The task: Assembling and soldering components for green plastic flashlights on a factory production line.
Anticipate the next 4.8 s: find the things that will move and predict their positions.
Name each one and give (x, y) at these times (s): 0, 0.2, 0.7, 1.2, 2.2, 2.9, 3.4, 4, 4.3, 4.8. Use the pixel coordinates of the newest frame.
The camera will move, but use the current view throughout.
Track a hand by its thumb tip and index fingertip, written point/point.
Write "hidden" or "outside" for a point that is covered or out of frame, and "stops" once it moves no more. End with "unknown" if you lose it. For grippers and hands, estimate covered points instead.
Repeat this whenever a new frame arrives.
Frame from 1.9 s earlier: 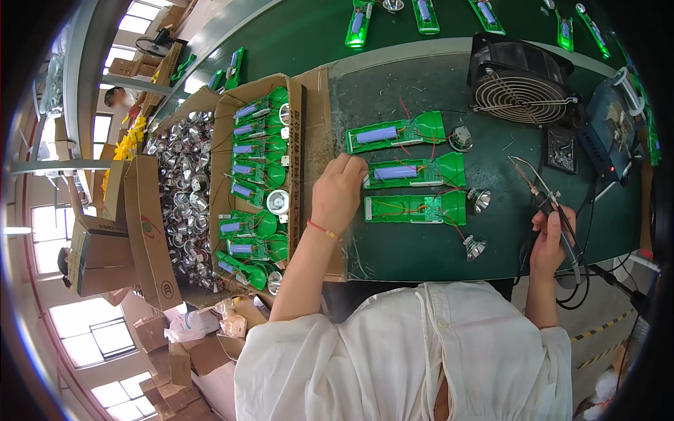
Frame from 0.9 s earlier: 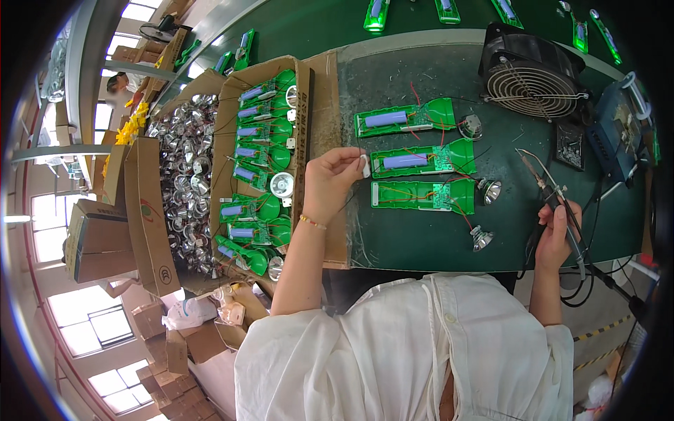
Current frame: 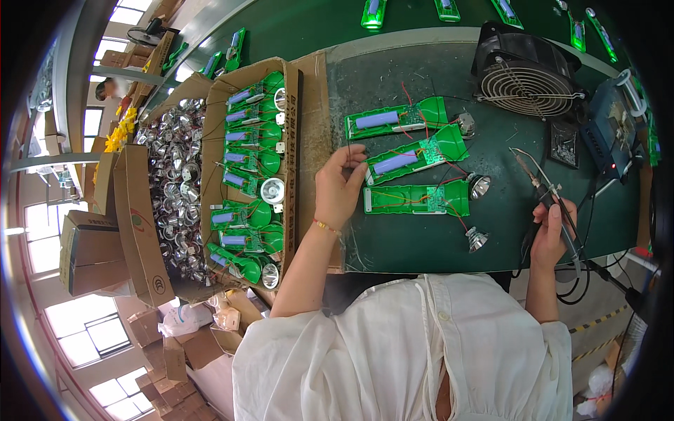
soldering iron with solder feeder: (554, 207) (554, 210) (540, 223) (514, 232) (506, 230) (529, 229) (515, 235) (511, 234) (507, 231) (514, 227)
green flashlight shell with battery: (416, 158) (419, 171) (430, 171) stops
left hand: (361, 162)/(361, 152) (368, 159)/(369, 144) (407, 215)/(408, 207) (431, 176)/(431, 168) (422, 179)/(423, 174) (424, 182)/(420, 177) (409, 182)/(413, 172) (429, 183)/(429, 179) stops
right hand: (556, 204)/(552, 195) (555, 207)/(552, 198) (539, 225)/(540, 212) (499, 229)/(509, 219) (492, 221)/(499, 217) (524, 225)/(530, 219) (507, 231)/(515, 224) (497, 226)/(505, 221) (498, 224)/(503, 220) (505, 222)/(510, 217)

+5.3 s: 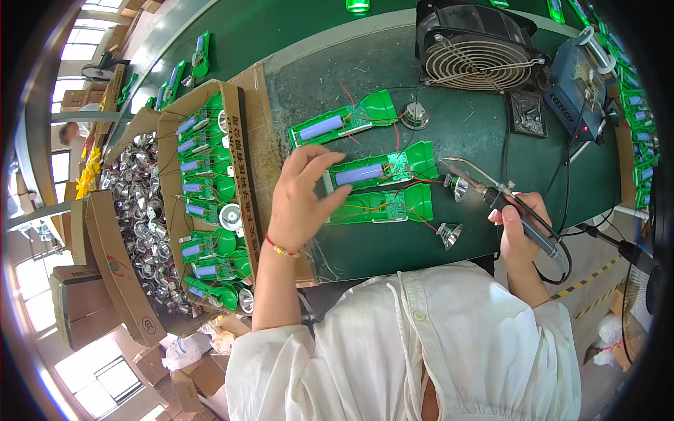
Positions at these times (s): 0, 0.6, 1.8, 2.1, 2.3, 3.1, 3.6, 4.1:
soldering iron with solder feeder: (511, 210) (528, 203) (534, 211) (533, 206) (523, 197) (515, 206) stops
green flashlight shell with battery: (382, 171) (375, 163) (336, 166) outside outside outside outside outside
green flashlight shell without battery: (380, 206) (379, 201) (387, 221) stops
left hand: (341, 179)/(338, 156) (336, 199)/(329, 184) (270, 182)/(271, 171) (164, 87)/(157, 66) (177, 41)/(175, 23) (275, 23)/(275, 15) (265, 22)/(256, 16) (293, 18)/(289, 24)
right hand: (506, 205)/(508, 200) (528, 201)/(529, 193) (534, 205)/(533, 202) (530, 200)/(529, 196) (519, 192)/(520, 190) (508, 209)/(516, 202) stops

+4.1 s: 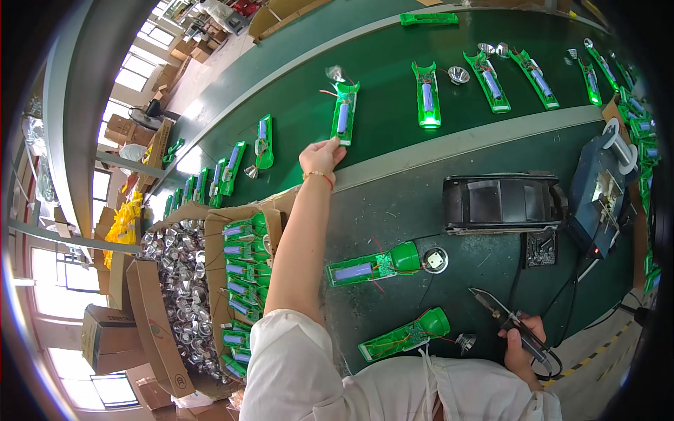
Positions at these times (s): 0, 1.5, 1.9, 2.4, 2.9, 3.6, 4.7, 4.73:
soldering iron with solder feeder: (518, 329) (513, 339) (503, 338) (478, 318) (469, 316) (491, 325) (478, 322) (478, 321)
green flashlight shell with battery: (344, 114) (356, 160) stops
green flashlight shell with battery: (374, 266) (374, 266) (399, 276) stops
left hand: (334, 131)/(331, 136) (362, 313)/(360, 303) (403, 290)/(405, 285) (399, 276)/(398, 271) stops
right hand: (511, 330)/(519, 322) (511, 336)/(515, 327) (499, 336)/(503, 329) (464, 311)/(471, 306) (456, 309)/(463, 304) (484, 320)/(489, 313) (466, 317)/(473, 312) (466, 316)/(473, 312)

